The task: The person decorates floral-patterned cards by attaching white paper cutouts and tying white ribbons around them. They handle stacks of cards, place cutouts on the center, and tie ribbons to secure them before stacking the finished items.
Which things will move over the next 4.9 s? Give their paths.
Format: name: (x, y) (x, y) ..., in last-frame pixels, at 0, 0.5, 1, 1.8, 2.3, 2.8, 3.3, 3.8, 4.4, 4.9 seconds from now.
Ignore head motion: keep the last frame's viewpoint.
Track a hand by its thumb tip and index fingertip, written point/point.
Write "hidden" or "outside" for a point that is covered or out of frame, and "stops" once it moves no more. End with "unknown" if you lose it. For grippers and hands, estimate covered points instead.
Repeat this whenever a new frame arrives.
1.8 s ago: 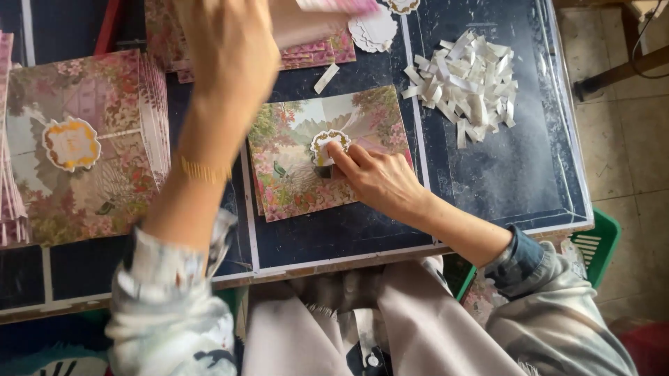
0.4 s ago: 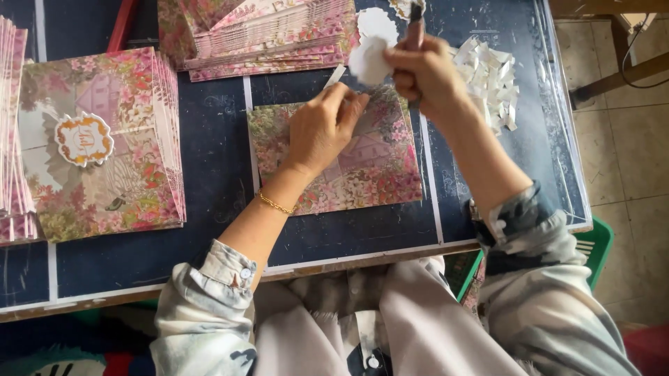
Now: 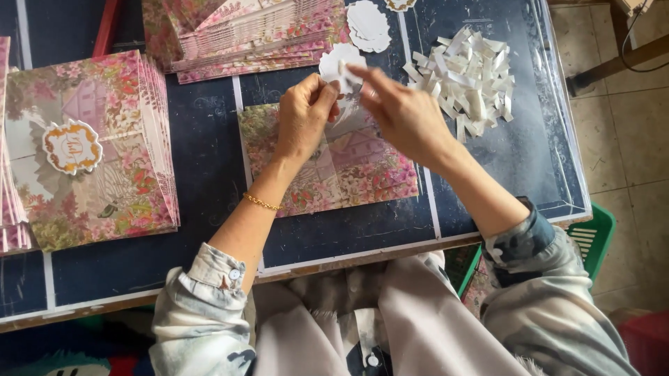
small craft knife: (403, 30) (403, 29) (403, 29) (351, 117) (349, 127) (345, 125) (335, 146) (322, 169) (360, 159) hidden
floral folded card: hidden hidden hidden hidden hidden hidden hidden outside (321, 151) (324, 146)
white and gold paper cutout: (342, 67) (347, 75) (346, 73) (329, 143) (328, 147) (327, 146) (326, 149) (327, 151) hidden hidden
left hand: (337, 84)/(340, 103) (343, 93)/(339, 115) (341, 92)/(339, 113) (291, 61)/(316, 73) (293, 63)/(313, 73) (310, 148)/(309, 110) (305, 134)/(309, 111) outside (330, 194)/(323, 153) (343, 105)/(329, 119)
right hand: (369, 93)/(358, 67) (436, 65)/(450, 73) (405, 57)/(405, 48) (342, 135)/(371, 131) (343, 140)/(358, 137) (343, 141)/(345, 129) (336, 151)/(335, 142) (343, 160)/(333, 149) (370, 161)/(359, 140) (372, 25)/(385, 14)

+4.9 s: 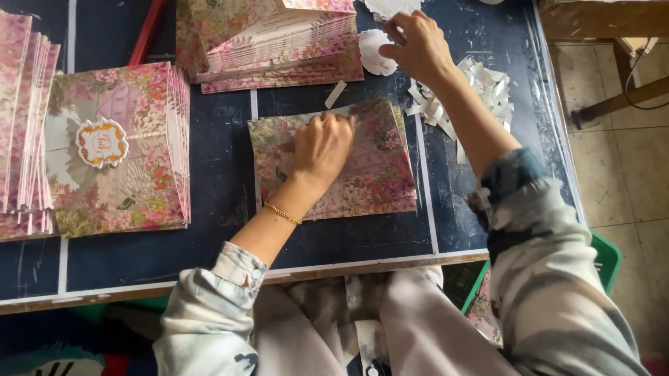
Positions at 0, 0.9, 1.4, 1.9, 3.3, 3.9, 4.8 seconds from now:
white and gold paper cutout: (376, 50) (344, 81) (351, 90) (354, 91) (325, 150) stops
left hand: (351, 121)/(337, 133) (340, 98)/(338, 119) (347, 107)/(346, 123) (346, 107)/(343, 128) (302, 114)/(304, 105) (307, 152)/(303, 127) (312, 155)/(308, 133)
right hand: (382, 51)/(395, 41) (375, 82)/(374, 72) (378, 111)/(359, 81) (424, 87)/(441, 74) (341, 146)/(355, 143) (340, 152)/(337, 135) (340, 152)/(335, 137)

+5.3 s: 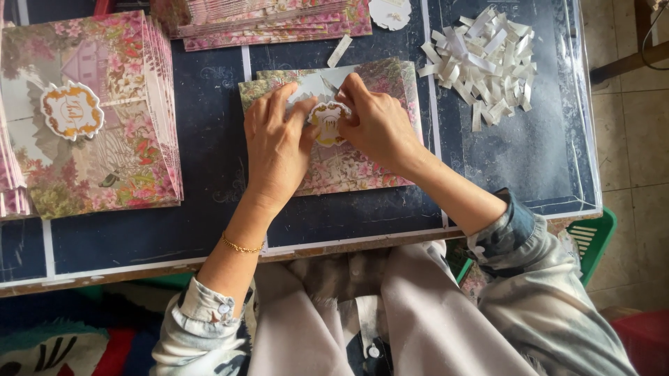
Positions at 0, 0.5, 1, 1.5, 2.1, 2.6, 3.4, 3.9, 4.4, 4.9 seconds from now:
small craft knife: (341, 97) (395, 114) (407, 123) (508, 57) (451, 100) (382, 130) (357, 146) (378, 232) (399, 143) (418, 63)
stack of floral cards: (331, 131) (334, 130) (337, 130) (367, 97) (351, 118) (343, 129) stops
floral folded card: (329, 127) (334, 125) (338, 126) (368, 132) (353, 117) (345, 128) (347, 131) hidden hidden hidden
floral folded card: hidden hidden hidden hidden hidden hidden outside (352, 131) (346, 126) (345, 128)
white and gold paper cutout: (329, 123) (335, 118) (342, 117) (366, 141) (356, 116) (349, 125) (351, 126) hidden hidden hidden
left hand: (317, 128)/(312, 101) (256, 104)/(239, 66) (288, 117)/(236, 75) (314, 139)/(279, 69) (311, 145)/(295, 134) (308, 146)/(273, 131) outside (323, 165)/(331, 139) (361, 148)/(346, 136) (341, 89)/(348, 83)
right hand: (345, 124)/(345, 103) (389, 137)/(402, 104) (384, 137)/(428, 88) (449, 120)/(473, 77) (394, 123)/(432, 93) (387, 131)/(398, 99) (364, 145)/(347, 123) (396, 230)/(388, 223) (390, 113)/(402, 115) (378, 23)/outside

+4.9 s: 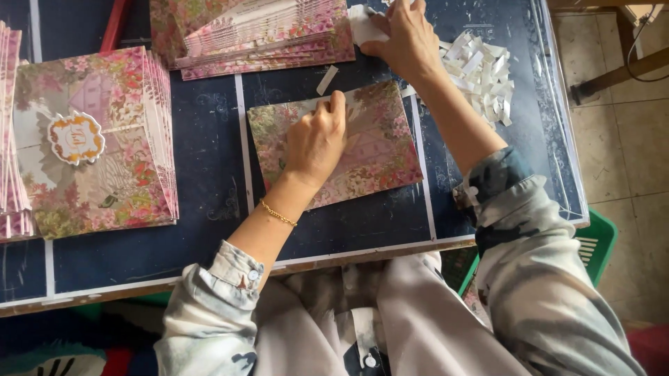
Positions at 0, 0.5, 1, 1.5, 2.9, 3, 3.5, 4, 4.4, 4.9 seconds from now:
small craft knife: (399, 84) (413, 19) (402, 14) (378, 46) (372, 113) (365, 115) (359, 127) (353, 126) (352, 127) (325, 140)
white and gold paper cutout: (368, 27) (390, 30) (377, 32) (350, 74) (344, 130) (339, 133) (333, 142) stops
left hand: (328, 109)/(334, 104) (345, 103)/(334, 101) (343, 104)/(335, 101) (336, 86)/(336, 105) (296, 74)/(304, 70) (297, 73)/(304, 68) (300, 73)/(308, 67) (301, 74)/(308, 65) (302, 74)/(309, 66) (294, 53)/(298, 39)
right hand: (363, 48)/(393, 20) (407, 33)/(417, 16) (394, 30)/(407, 30) (369, 60)/(395, 61) (361, 135)/(382, 133) (356, 138)/(380, 134) (353, 139)/(375, 135) (352, 139)/(352, 129) (354, 138)/(356, 135) (333, 140)/(335, 135)

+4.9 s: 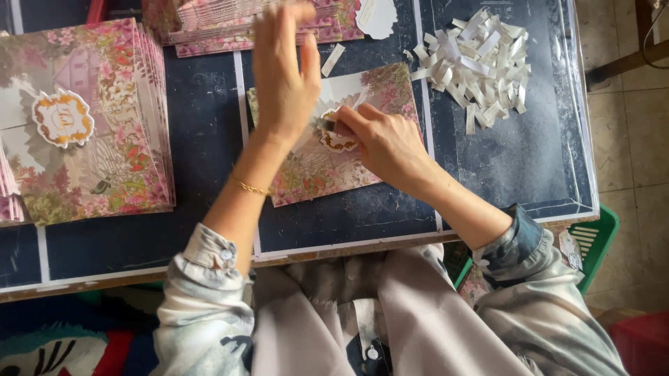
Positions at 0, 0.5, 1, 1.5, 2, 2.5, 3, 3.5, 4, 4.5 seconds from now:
small craft knife: (333, 126) (334, 139) (361, 68) (385, 2) (391, 44) (376, 67) (361, 91) (375, 93) (364, 106) (355, 106)
floral folded card: hidden outside (338, 126) stops
white and gold paper cutout: (376, 18) (376, 18) (376, 18) (376, 16) (357, 55) (361, 62) (358, 66) (347, 112) (341, 122) (337, 123)
left hand: (303, 30)/(308, 14) (253, 17)/outside (311, 153)/(315, 108) (352, 100)/(348, 113) (347, 72)/(338, 89) (351, 77)/(344, 101) (338, 77)/(346, 97) (299, 42)/(323, 52) (305, 45)/(323, 49) (309, 109)/(307, 70)
right hand: (341, 126)/(344, 121) (350, 138)/(337, 119) (382, 173)/(363, 160) (374, 35)/outside (376, 59)/(387, 52) (443, 37)/(439, 6) (363, 96)/(376, 72) (364, 111)/(379, 114) (353, 122)/(379, 120) (350, 120)/(349, 100)

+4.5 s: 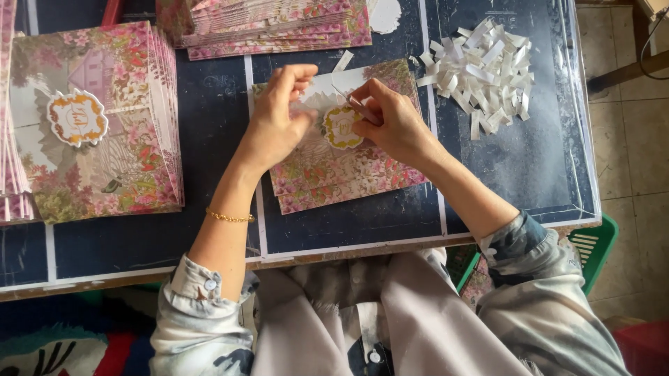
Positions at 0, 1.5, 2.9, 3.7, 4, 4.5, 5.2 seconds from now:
small craft knife: (362, 110) (345, 130) hidden (392, 36) (349, 67) (360, 85) (374, 111)
white and gold paper cutout: (384, 15) (384, 15) (382, 16) (361, 51) (351, 43) (361, 57) (347, 128)
right hand: (356, 124)/(356, 104) (341, 146)/(357, 126) (386, 25)/outside (368, 56)/(399, 49) (364, 74)/(349, 45) (423, 64)/(436, 48) (360, 129)/(369, 123)

